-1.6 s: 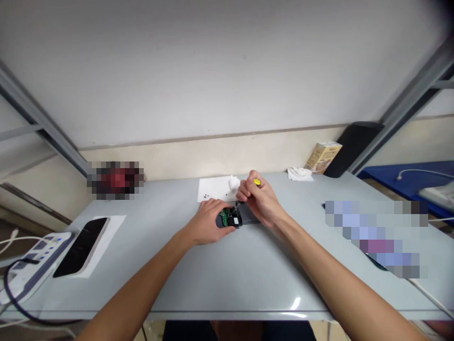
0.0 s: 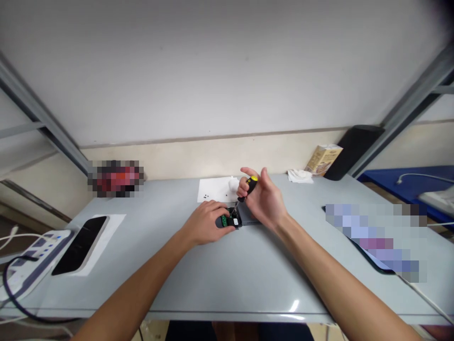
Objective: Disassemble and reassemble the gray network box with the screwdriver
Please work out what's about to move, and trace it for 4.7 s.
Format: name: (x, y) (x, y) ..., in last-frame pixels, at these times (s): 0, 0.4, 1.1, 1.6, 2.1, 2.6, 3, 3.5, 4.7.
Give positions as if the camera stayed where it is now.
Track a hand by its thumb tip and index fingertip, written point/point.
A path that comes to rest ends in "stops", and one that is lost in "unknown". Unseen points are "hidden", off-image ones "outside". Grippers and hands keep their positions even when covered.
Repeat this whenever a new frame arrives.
left hand: (233, 228)/(229, 221) (232, 227)/(229, 213) (232, 227)/(227, 217) (232, 227)/(228, 220) (233, 228)/(229, 220) (233, 228)/(229, 221) (234, 227)/(229, 220) (234, 228)/(229, 221) (215, 199)/(219, 204)
right hand: (258, 167)/(245, 174) (250, 174)/(253, 186) (252, 171)/(243, 177) (250, 175)/(246, 181) (247, 184)/(249, 184) (249, 180)/(246, 183) (254, 170)/(245, 175) (253, 171)/(246, 177) (249, 176)/(248, 179)

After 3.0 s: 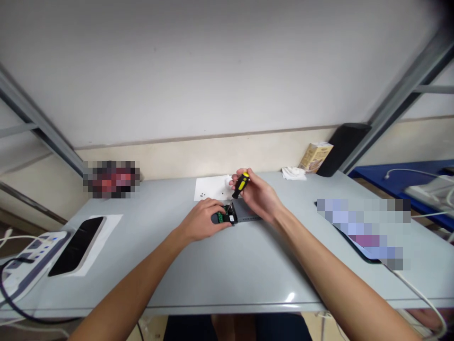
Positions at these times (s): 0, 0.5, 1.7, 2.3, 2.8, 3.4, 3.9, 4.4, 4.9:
black and yellow screwdriver: (239, 188) (239, 187) (239, 184) (234, 185) (236, 185) (230, 192) (225, 196) (211, 191) (215, 192)
left hand: (230, 225)/(226, 218) (230, 225)/(226, 219) (211, 197)/(215, 203) (208, 200)/(210, 203) (211, 201)/(213, 201) (202, 204)/(209, 211) stops
right hand: (248, 168)/(239, 173) (246, 170)/(240, 176) (243, 174)/(243, 178) (243, 173)/(239, 178) (244, 173)/(240, 177) (234, 180)/(233, 185) (226, 188)/(224, 190) (208, 180)/(208, 183) (215, 182)/(214, 183)

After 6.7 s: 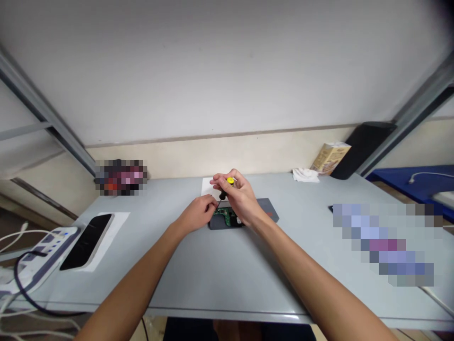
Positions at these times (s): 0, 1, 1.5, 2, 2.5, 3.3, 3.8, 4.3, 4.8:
right hand: (219, 179)/(225, 182) (219, 181)/(226, 186) (229, 174)/(232, 184) (232, 170)/(228, 178) (237, 167)/(231, 175) (219, 182)/(221, 185) (214, 186)/(216, 187) (220, 178)/(225, 182) (219, 179)/(223, 187)

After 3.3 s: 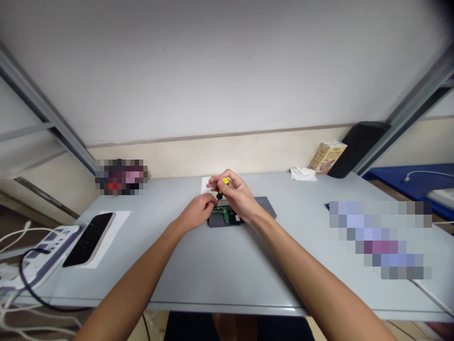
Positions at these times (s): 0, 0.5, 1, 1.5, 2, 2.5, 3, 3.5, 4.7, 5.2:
left hand: (211, 203)/(216, 209) (211, 202)/(215, 208) (210, 203)/(216, 209) (210, 203)/(215, 209) (167, 178)/(167, 173) (133, 182)/(119, 167) (129, 181)/(120, 168) (137, 181)/(136, 170) stops
right hand: (218, 180)/(220, 183) (213, 185)/(214, 185) (219, 177)/(224, 181) (218, 177)/(221, 186) (220, 174)/(214, 181) (220, 174)/(214, 182) (223, 172)/(216, 180) stops

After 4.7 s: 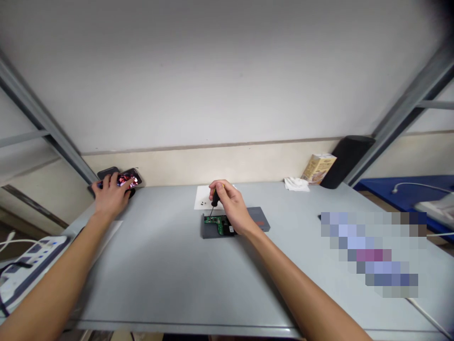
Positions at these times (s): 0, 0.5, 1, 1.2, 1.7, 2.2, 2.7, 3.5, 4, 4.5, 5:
left hand: (130, 188)/(131, 180) (130, 188)/(131, 180) (144, 192)/(146, 182) (186, 205)/(190, 204) (209, 218)/(213, 216) (130, 193)/(115, 186) (135, 192)/(120, 182) (207, 214)/(211, 219) (205, 215)/(209, 219) stops
right hand: (218, 183)/(210, 189) (217, 183)/(210, 190) (214, 184)/(212, 192) (214, 185)/(215, 190) (218, 182)/(218, 189) (221, 181)/(213, 187) (218, 183)/(212, 191) (219, 182)/(221, 185) (224, 179)/(215, 183) (217, 183)/(216, 189) (210, 188)/(214, 192)

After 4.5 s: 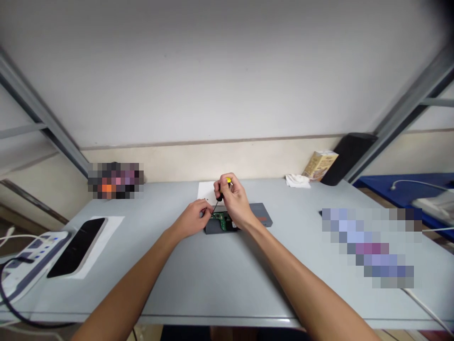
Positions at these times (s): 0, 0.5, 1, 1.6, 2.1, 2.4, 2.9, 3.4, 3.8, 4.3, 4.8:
black and yellow screwdriver: (221, 195) (220, 195) (220, 194) (263, 189) (267, 204) (250, 211) (242, 205) (238, 184) (229, 192) stops
gray network box base with green circuit board: (221, 223) (221, 223) (221, 223) (221, 221) (224, 222) (225, 223) (231, 225) (229, 222) stops
gray network box cover: (259, 214) (259, 214) (259, 214) (259, 214) (254, 214) (242, 222) (234, 223) (229, 213) stops
left hand: (208, 211)/(212, 216) (207, 213)/(211, 217) (207, 212)/(210, 218) (217, 227)/(219, 209) (213, 237)/(220, 206) (219, 239)/(222, 205) (225, 240)/(228, 213) (216, 209)/(209, 227) (203, 197)/(205, 210) (202, 200)/(203, 203) (202, 200)/(202, 206)
right hand: (221, 178)/(220, 185) (215, 183)/(217, 188) (217, 181)/(213, 185) (247, 201)/(244, 190) (257, 220)/(248, 205) (249, 235)/(239, 212) (229, 212)/(228, 208) (251, 173)/(240, 181) (237, 181)/(230, 190) (244, 176)/(232, 188) (244, 176)/(232, 188)

